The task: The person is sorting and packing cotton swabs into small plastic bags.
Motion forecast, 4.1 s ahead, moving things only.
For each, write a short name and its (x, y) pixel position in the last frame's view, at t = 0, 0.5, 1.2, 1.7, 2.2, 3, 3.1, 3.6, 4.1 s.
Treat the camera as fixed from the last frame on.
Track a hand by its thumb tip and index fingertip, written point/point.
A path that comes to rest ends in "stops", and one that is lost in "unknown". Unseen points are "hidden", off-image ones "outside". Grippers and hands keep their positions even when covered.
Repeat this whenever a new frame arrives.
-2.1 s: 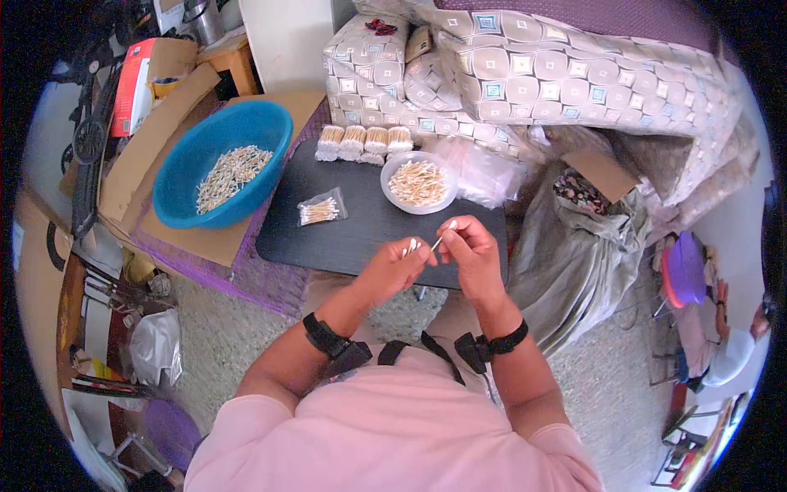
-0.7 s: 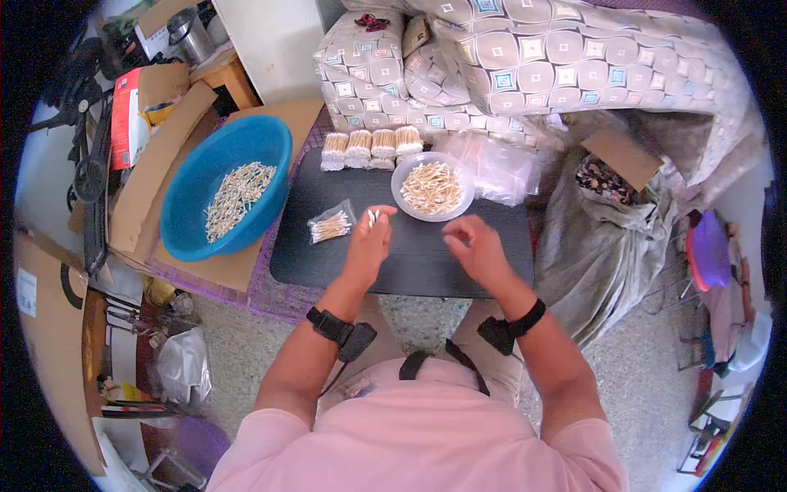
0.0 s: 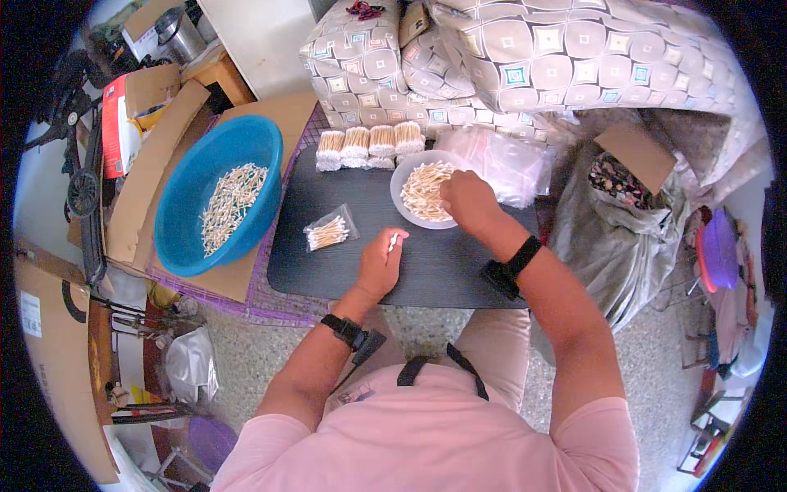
bunch of cotton swabs: (392, 242) (387, 241) (390, 233) (401, 248) (407, 244) (423, 251) (422, 249) (389, 229) (399, 239)
wooden cotton swab: hidden (463, 198) (430, 236) (443, 248) (439, 261) (434, 263) (436, 263) hidden hidden
left hand: (399, 239)/(402, 236) (396, 235)/(399, 233) (410, 230)/(414, 241) (423, 245)/(425, 255) (427, 241)/(437, 245) (442, 253)/(443, 261) (437, 250)/(442, 263) (399, 229)/(406, 234) (402, 242)/(404, 234)
right hand: (448, 201)/(451, 195) (451, 200)/(456, 199) (444, 245)/(447, 239) (438, 254)/(438, 253) (433, 267)/(438, 270) (435, 274)/(444, 264) (436, 276)/(444, 264) (471, 232)/(472, 221) (469, 193)/(465, 186)

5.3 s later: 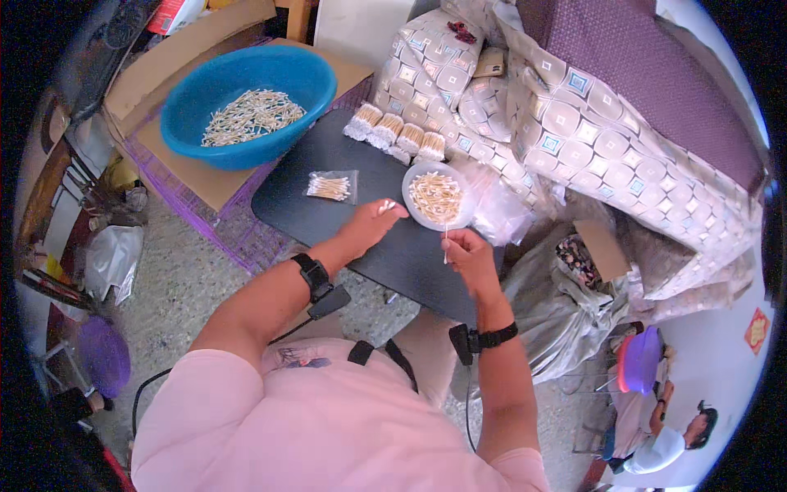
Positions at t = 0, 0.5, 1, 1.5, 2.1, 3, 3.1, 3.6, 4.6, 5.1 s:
bunch of cotton swabs: (386, 207) (409, 226) (416, 244) (421, 256) (416, 248) (391, 234) (390, 232) (405, 243) (403, 246) (396, 238)
wooden cotton swab: (445, 245) (428, 257) (448, 250) (443, 261) (425, 250) hidden hidden hidden hidden hidden
wooden cotton swab: hidden hidden hidden hidden hidden (448, 229) (456, 224) (431, 248) (424, 253) (416, 251)
left hand: (404, 214)/(407, 218) (431, 237)/(429, 240) (435, 251)/(431, 264) (437, 261)/(434, 280) (425, 252)/(423, 265) (396, 236)/(396, 233) (396, 236)/(396, 232) (417, 249)/(415, 246) (412, 256)/(409, 250) (409, 245)/(406, 244)
right hand: (446, 242)/(445, 241) (426, 253)/(423, 254) (456, 248)/(459, 243) (451, 252)/(455, 240) (435, 253)/(434, 250) (445, 235)/(445, 225) (454, 230)/(454, 222) (445, 253)/(445, 251) (436, 257)/(436, 255) (420, 261)/(421, 261)

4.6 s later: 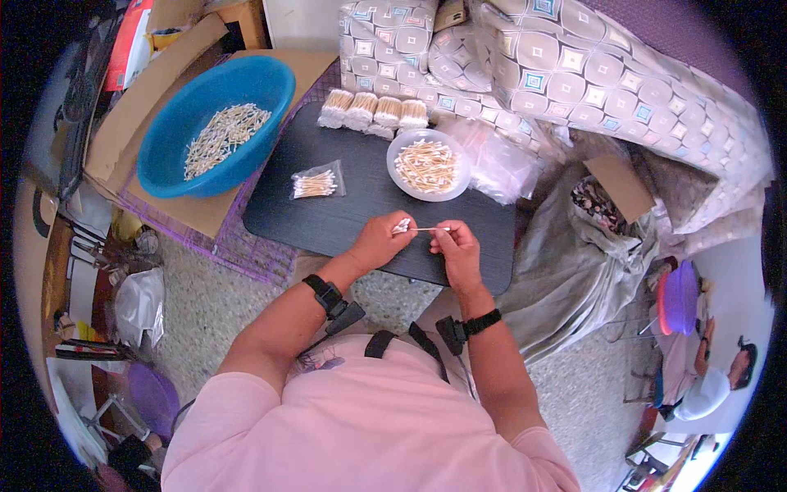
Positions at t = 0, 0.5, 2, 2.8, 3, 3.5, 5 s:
bunch of cotton swabs: (401, 226) (392, 220) (390, 198) (392, 201) (390, 199) (395, 207) hidden
wooden cotton swab: hidden hidden (436, 150) (436, 148) (436, 189) (423, 213) (420, 219)
left hand: (414, 235)/(409, 229) (407, 224)/(404, 223) (394, 201)/(394, 199) (395, 203)/(395, 199) (395, 200)/(394, 195) (410, 210)/(407, 204) unknown
right hand: (438, 230)/(438, 227) (423, 238)/(424, 237) (435, 152)/(436, 147) (428, 152)/(431, 148) (432, 193)/(435, 193) (423, 223)/(427, 220) (427, 221)/(432, 221)

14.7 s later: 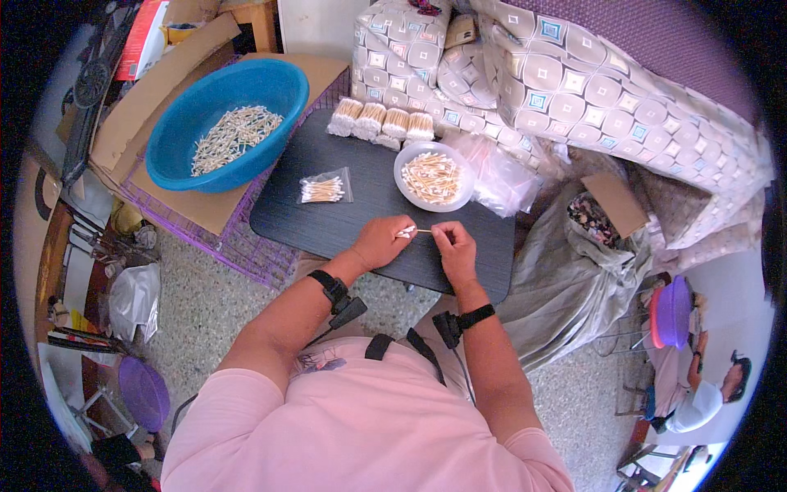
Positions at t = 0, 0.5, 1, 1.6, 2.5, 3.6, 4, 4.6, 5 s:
bunch of cotton swabs: (405, 232) (406, 233) (406, 233) (407, 234) (406, 234) (415, 230) (405, 214) (408, 229) (410, 228)
left hand: (414, 235)/(410, 230) (415, 236)/(410, 230) (415, 236)/(411, 230) (416, 236)/(410, 231) (415, 236)/(409, 230) (429, 237)/(431, 250) (416, 217)/(416, 218) (411, 231)/(411, 229) (414, 230)/(414, 226)
right hand: (435, 230)/(437, 231) (433, 232)/(436, 233) (432, 233)/(436, 234) (432, 234)/(436, 235) (432, 234)/(436, 235) (434, 227)/(432, 223) (452, 192)/(454, 182) (443, 165)/(443, 160) (445, 165)/(448, 163)

